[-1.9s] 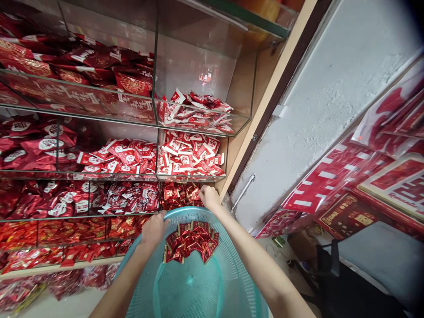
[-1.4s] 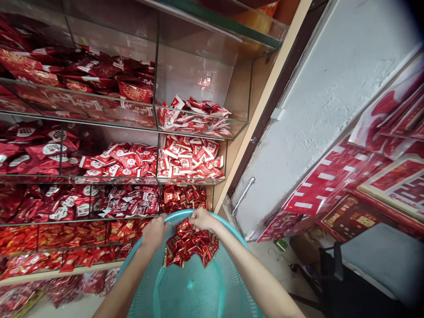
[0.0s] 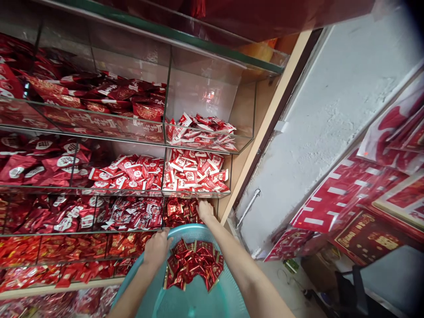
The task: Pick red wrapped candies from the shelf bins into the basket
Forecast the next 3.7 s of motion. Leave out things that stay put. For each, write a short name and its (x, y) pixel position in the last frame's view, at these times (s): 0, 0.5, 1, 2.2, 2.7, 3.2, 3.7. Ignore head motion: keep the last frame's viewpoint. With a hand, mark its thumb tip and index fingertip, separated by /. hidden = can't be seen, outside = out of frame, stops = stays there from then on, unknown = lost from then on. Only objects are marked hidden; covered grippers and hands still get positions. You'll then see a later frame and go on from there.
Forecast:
right hand: (198, 206)/(199, 204) (204, 205)/(202, 201) (208, 228)/(213, 231) (208, 214)/(205, 210) unknown

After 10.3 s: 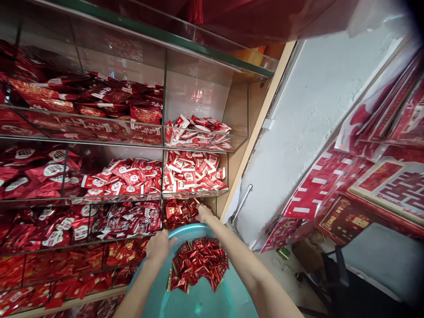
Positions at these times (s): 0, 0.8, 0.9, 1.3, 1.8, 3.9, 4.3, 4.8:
red wrapped candy: hidden hidden hidden hidden hidden (199, 212) (204, 230) hidden
right hand: (197, 218)/(195, 210) (201, 219)/(199, 211) (202, 219)/(201, 211) (198, 244)/(196, 229) (194, 247)/(190, 236) (201, 220)/(198, 210) (208, 237)/(201, 228) (210, 239)/(204, 235)

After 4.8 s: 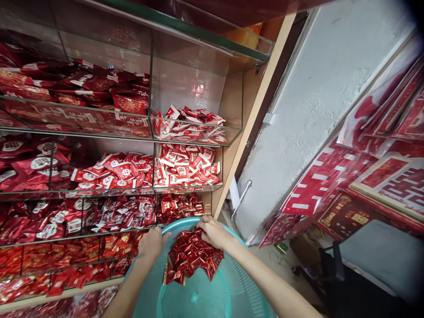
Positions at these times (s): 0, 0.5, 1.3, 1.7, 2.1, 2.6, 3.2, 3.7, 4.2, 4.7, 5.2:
red and gold wrapped candy: hidden hidden hidden hidden hidden (216, 222) (228, 241) (229, 240) (229, 244) (186, 280) (164, 271)
right hand: (204, 234)/(198, 229) (200, 221)/(196, 218) (193, 212)/(191, 205) (196, 203)/(192, 203) (199, 203)/(196, 201) (223, 222)/(225, 224) (234, 238)/(235, 240) (235, 238)/(237, 240) (236, 240)/(238, 242) (193, 276)/(197, 269) (170, 268)/(168, 268)

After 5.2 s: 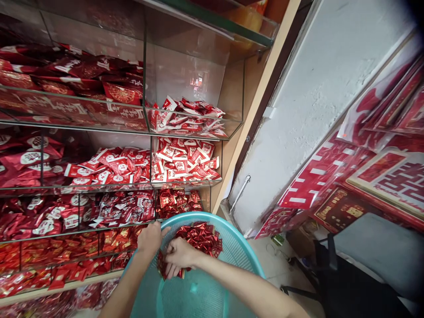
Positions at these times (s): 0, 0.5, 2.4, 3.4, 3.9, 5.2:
handful of red wrapped candies: hidden hidden hidden (169, 239) (163, 249) (161, 249)
left hand: (166, 226)/(158, 229) (168, 226)/(158, 230) (167, 226)/(158, 230) (164, 218)/(161, 232) (164, 216)/(161, 232) unknown
right hand: (169, 262)/(167, 262) (176, 249)/(170, 244) (167, 217)/(174, 203) (175, 249)/(172, 233) (170, 237)/(170, 240) (180, 210)/(184, 217)

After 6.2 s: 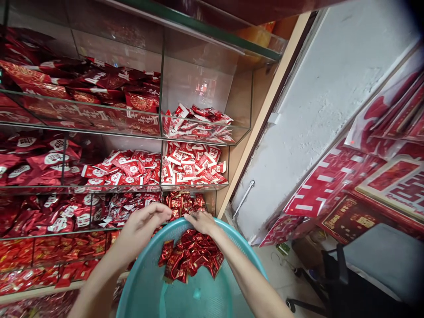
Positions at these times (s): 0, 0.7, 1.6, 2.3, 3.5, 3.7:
left hand: (162, 219)/(165, 223) (163, 236)/(161, 241) stops
right hand: (185, 215)/(189, 217) (169, 249)/(168, 247) (184, 225)/(180, 226) (157, 263)/(164, 245) (176, 261)/(179, 263) (173, 273)/(172, 268)

